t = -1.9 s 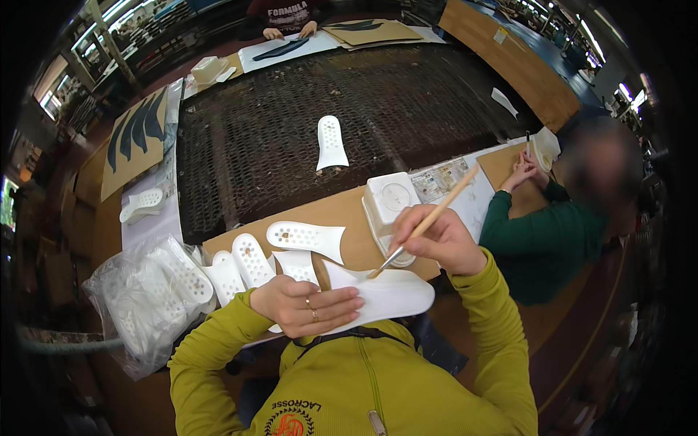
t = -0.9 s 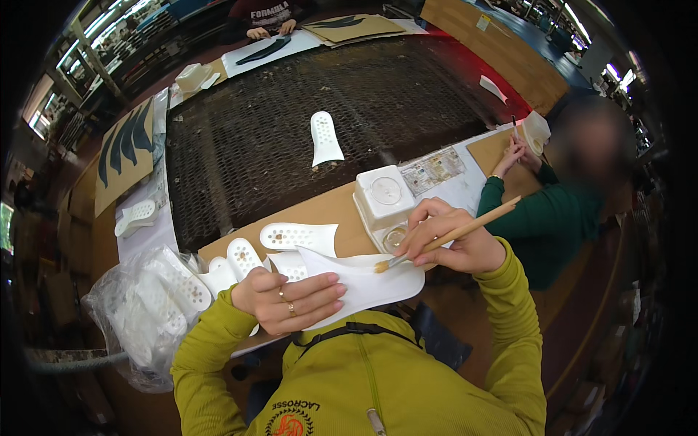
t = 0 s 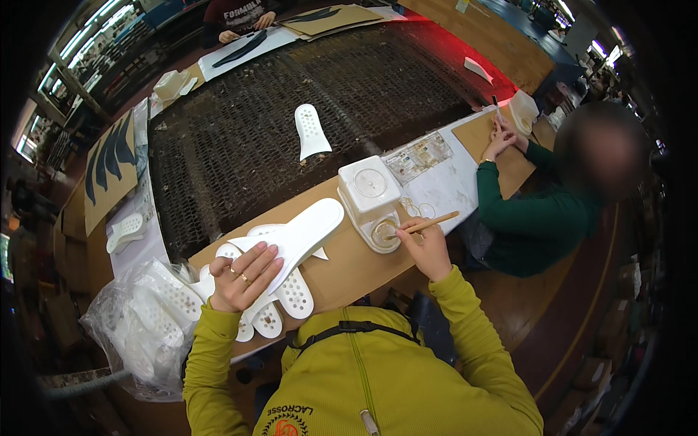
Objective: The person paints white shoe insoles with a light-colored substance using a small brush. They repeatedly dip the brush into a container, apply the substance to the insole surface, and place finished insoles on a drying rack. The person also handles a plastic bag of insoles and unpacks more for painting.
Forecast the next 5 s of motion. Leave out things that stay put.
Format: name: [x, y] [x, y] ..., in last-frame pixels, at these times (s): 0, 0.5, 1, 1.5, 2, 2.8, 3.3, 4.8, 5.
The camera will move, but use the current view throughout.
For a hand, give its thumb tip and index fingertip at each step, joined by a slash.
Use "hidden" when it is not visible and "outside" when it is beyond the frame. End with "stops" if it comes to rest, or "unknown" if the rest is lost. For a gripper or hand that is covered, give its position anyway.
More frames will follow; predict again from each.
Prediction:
wooden-handled brush: [422, 226] [439, 206] [432, 228] [386, 300] [350, 348] [433, 234] [413, 225] [377, 215] [389, 222]
white perforated wedge insole: [289, 242] [300, 247] [296, 238] [305, 219] [289, 215] [232, 179] stops
white perforated wedge insole: [267, 230] [267, 230] [267, 230] hidden hidden [291, 238] [303, 235] [318, 270] [307, 266]
left hand: [268, 267]/[277, 260] [270, 279]/[281, 275] [267, 276]/[280, 269] [280, 263]/[293, 254] [284, 244]/[293, 231] [309, 255]/[306, 210] [304, 219]/[280, 197] [308, 250]/[312, 245] [292, 244]/[297, 238]
right hand: [398, 234]/[400, 231] [409, 217]/[409, 210] [383, 225]/[388, 215] [344, 280]/[343, 272] [313, 323]/[309, 320] [408, 234]/[411, 229] [393, 234]/[396, 229] [351, 240]/[343, 232] [357, 247]/[351, 239]

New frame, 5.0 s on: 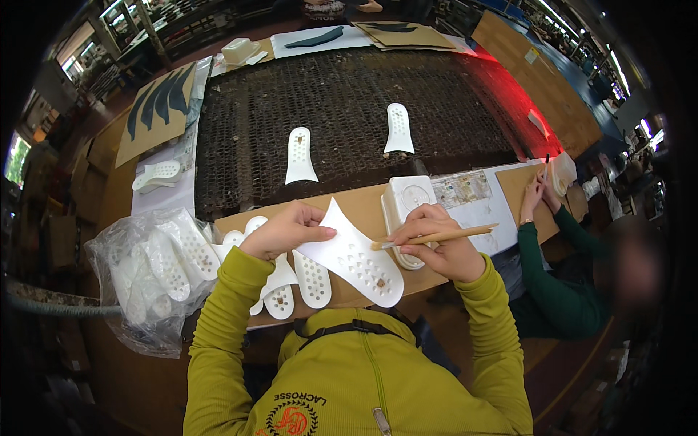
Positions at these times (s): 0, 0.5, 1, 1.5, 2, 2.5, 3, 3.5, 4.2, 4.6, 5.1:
wooden-handled brush: [434, 238] [452, 243] [440, 253] [449, 224] [448, 217] [445, 254] [442, 256] [457, 238] [406, 288] [418, 295] [440, 257]
white perforated wedge insole: [352, 256] [337, 233] [324, 238] [354, 255] [349, 248] [343, 227] [332, 232] [355, 234] [360, 210] [356, 206] [365, 217]
left hand: [336, 234]/[339, 229] [304, 214]/[312, 212] [294, 244]/[300, 242] [314, 251]/[322, 248] [305, 245]/[316, 241] [303, 235]/[310, 229] [312, 249]/[314, 240] [325, 256]/[326, 245] [343, 235]/[346, 223] [342, 232]/[345, 218] [343, 243]/[346, 228]
right hand: [399, 253]/[396, 244] [422, 254]/[423, 249] [423, 255]/[424, 254] [416, 238]/[416, 217] [416, 233]/[414, 218] [413, 243]/[418, 237] [422, 256]/[425, 254] [427, 227]/[430, 217] [383, 265]/[386, 259] [378, 283]/[381, 273] [404, 245]/[411, 238]

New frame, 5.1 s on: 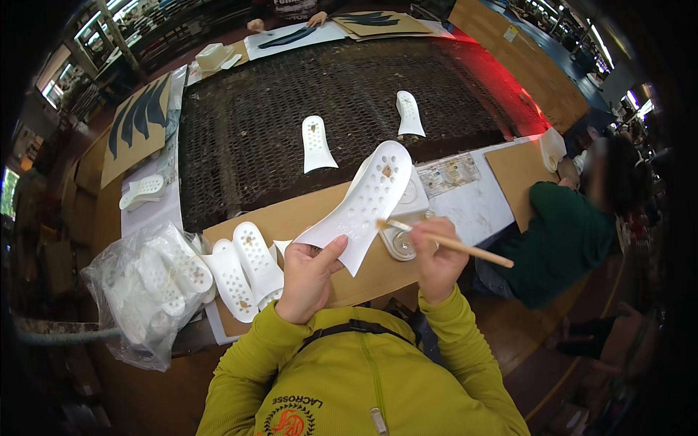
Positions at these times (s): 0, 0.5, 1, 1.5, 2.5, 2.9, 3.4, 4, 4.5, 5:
wooden-handled brush: [445, 242] [433, 266] [437, 240] [398, 212] [410, 212] [431, 226] [435, 246] [431, 233] [392, 264] [343, 322]
white perforated wedge insole: [362, 208] [341, 202] [310, 248] [359, 298] [321, 276] [305, 265] [300, 246] [293, 234] [290, 226] [312, 221]
left hand: [342, 238]/[343, 223] [318, 228]/[318, 221] [283, 256]/[291, 251] [320, 301]/[340, 302] [282, 291]/[295, 287] [267, 281]/[275, 278] [268, 267]/[276, 262] [265, 256]/[274, 254] [264, 250]/[273, 248] [284, 246]/[294, 242]
right hand: [406, 234]/[413, 225] [394, 269]/[398, 257] [414, 245]/[417, 241] [381, 241]/[374, 227] [389, 239]/[383, 226] [406, 238]/[407, 228] [413, 247]/[416, 242] [396, 228]/[400, 218] [358, 243]/[362, 238] [314, 296]/[309, 291]

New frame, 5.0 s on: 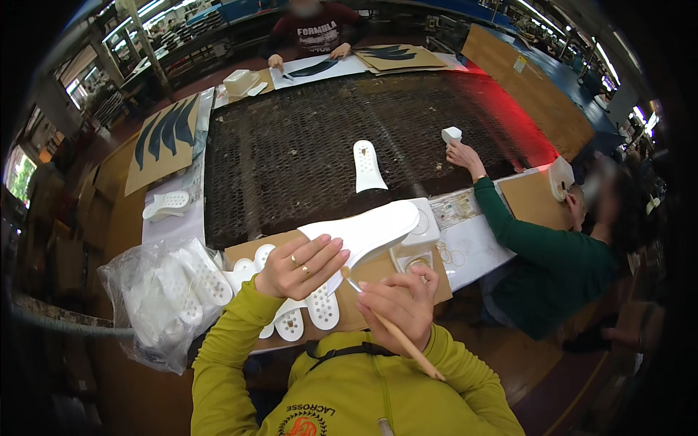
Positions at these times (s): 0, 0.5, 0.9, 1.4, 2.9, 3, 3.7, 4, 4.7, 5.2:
wooden-handled brush: [393, 328] [419, 300] [477, 256] [482, 230] [430, 293] [429, 299] [425, 306] [382, 333] [439, 277] [411, 284]
white perforated wedge insole: [361, 232] [361, 243] [351, 264] [344, 270] [305, 203] [308, 203] [380, 224] [377, 219] [327, 219] [343, 213]
left hand: [331, 256]/[344, 252] [327, 265]/[341, 262] [310, 286]/[322, 284] [294, 267]/[294, 264] [281, 229]/[283, 219] [284, 228]/[285, 219] [341, 249]/[349, 234] [336, 251]/[344, 234] [309, 243]/[313, 243] [320, 246]/[330, 248]
right hand: [363, 304]/[362, 297] [377, 292]/[383, 282] [443, 253]/[447, 241] [455, 229]/[455, 222] [424, 288]/[427, 282] [422, 291]/[425, 285] [395, 295]/[400, 283] [351, 313]/[351, 305] [420, 276]/[422, 272] [380, 283]/[382, 272]

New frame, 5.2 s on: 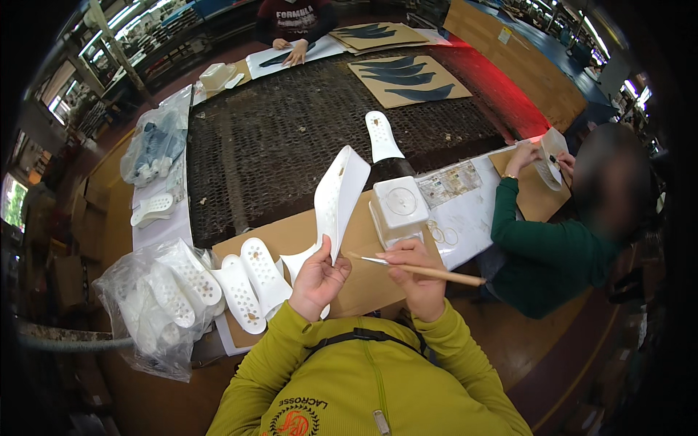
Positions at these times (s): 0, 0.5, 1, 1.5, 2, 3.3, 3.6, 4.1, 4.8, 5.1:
wooden-handled brush: [418, 269] [417, 281] [426, 279] [458, 278] [456, 286] [438, 255] [476, 256] [433, 269] [477, 256] [487, 271]
white perforated wedge insole: [382, 137] [382, 137] [382, 137] [382, 137] [409, 122] [408, 111] [394, 106] [443, 125] [397, 134] [374, 132]
white perforated wedge insole: [339, 199] [312, 192] [317, 169] [311, 159] stops
left hand: [320, 236]/[330, 237] [309, 223]/[320, 223] [304, 192]/[308, 192] [374, 161]/[369, 164] [390, 148]/[381, 148] [357, 187]/[369, 184] [351, 177]/[348, 167] [380, 197]/[380, 188] [366, 157]/[362, 161] [362, 154]/[364, 161]
right hand: [386, 270]/[387, 259] [377, 282]/[378, 270] [393, 277]/[394, 266] [434, 272]/[436, 262] [436, 279]/[439, 270] [403, 245]/[408, 234] [442, 259]/[446, 248] [403, 249]/[410, 238] [442, 255]/[444, 244] [463, 265]/[464, 257]

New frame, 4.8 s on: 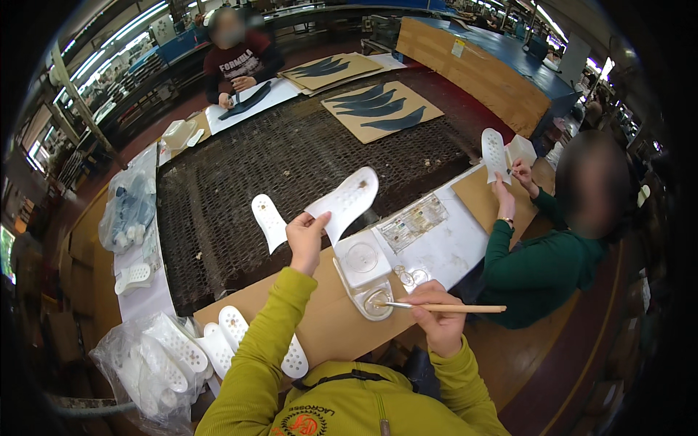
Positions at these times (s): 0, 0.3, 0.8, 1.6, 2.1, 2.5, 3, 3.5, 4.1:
wooden-handled brush: [442, 307] [457, 314] [428, 302] [407, 289] [408, 293] [363, 285] [334, 272] [351, 303] [380, 311]
white perforated wedge insole: [345, 204] [332, 186] [309, 226] stops
white perforated wedge insole: [293, 359] [293, 359] [293, 359] [310, 352] [278, 352] [284, 373] [279, 395] [245, 395] [216, 385]
left hand: [328, 214]/[325, 218] [328, 203]/[331, 209] [283, 314]/[266, 306] [335, 332]/[314, 298] [286, 316]/[281, 311] [300, 327]/[302, 321] [306, 346]/[310, 337] [279, 335]/[283, 325] [247, 320]/[253, 309]
right hand: [407, 311]/[407, 302] [432, 312]/[433, 305] [407, 305]/[407, 301] [389, 298]/[392, 295] [393, 302]/[396, 298] [344, 305]/[344, 297] [309, 304]/[310, 295] [331, 325]/[328, 320] [353, 328]/[347, 324]

